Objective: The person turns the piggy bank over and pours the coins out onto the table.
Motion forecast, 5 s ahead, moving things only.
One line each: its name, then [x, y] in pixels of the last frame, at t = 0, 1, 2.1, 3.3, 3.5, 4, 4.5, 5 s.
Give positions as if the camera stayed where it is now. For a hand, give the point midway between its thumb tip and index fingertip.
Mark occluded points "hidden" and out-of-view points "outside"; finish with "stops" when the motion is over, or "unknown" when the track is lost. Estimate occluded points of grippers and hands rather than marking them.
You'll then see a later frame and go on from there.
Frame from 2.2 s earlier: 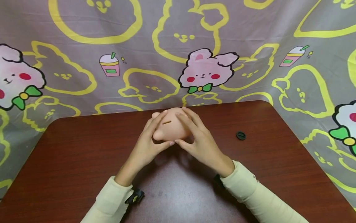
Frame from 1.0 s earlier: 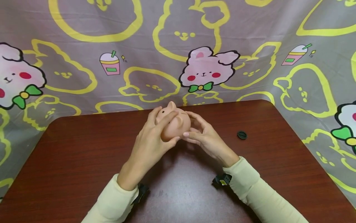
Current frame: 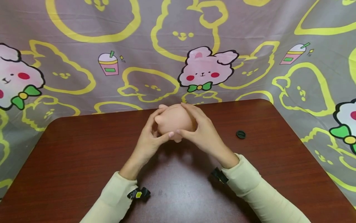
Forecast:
pink piggy bank: [175, 122] [172, 116] stops

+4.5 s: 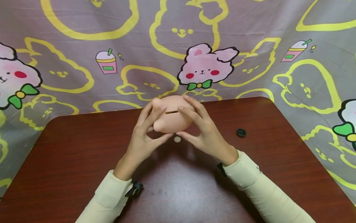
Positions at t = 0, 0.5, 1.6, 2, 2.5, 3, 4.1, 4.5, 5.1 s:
right hand: [178, 121] [181, 111] [180, 121] [178, 123] [183, 112] [184, 111] [173, 127] [175, 124] [184, 112]

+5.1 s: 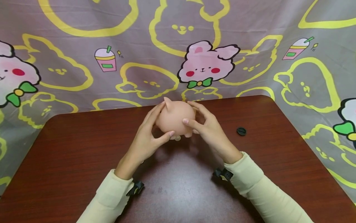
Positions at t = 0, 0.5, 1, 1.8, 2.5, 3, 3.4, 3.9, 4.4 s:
left hand: [170, 118] [170, 118] [169, 119] [170, 124] [168, 120] [169, 117] [169, 118] [170, 125] [168, 126]
right hand: [185, 111] [187, 111] [179, 118] [177, 124] [183, 116] [186, 113] [183, 116] [175, 129] [174, 130]

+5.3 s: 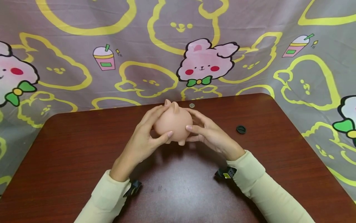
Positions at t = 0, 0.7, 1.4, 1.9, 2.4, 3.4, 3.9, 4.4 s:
left hand: [171, 120] [172, 122] [168, 123] [169, 123] [167, 117] [173, 128] [171, 127] [171, 132]
right hand: [184, 118] [182, 118] [175, 125] [179, 121] [183, 116] [181, 124] [183, 124] [185, 123]

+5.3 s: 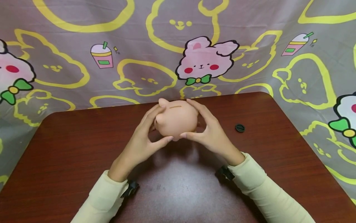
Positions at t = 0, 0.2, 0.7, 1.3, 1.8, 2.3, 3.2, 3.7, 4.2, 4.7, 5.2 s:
left hand: [168, 123] [166, 118] [166, 117] [168, 123] [170, 115] [178, 119] [171, 117] [169, 118] [168, 112] [170, 116] [168, 125]
right hand: [183, 117] [185, 112] [184, 114] [175, 127] [185, 113] [185, 118] [177, 118] [176, 120] [188, 108] [184, 112] [182, 122]

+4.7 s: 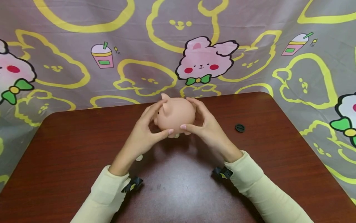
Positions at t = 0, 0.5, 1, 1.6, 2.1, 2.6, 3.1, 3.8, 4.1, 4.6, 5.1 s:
left hand: [170, 116] [168, 124] [169, 122] [168, 116] [171, 123] [169, 124] [168, 119] [169, 115] [170, 121] stops
right hand: [183, 112] [181, 121] [182, 119] [185, 113] [181, 123] [179, 124] [184, 115] [188, 111] [179, 121] [176, 127] [181, 120]

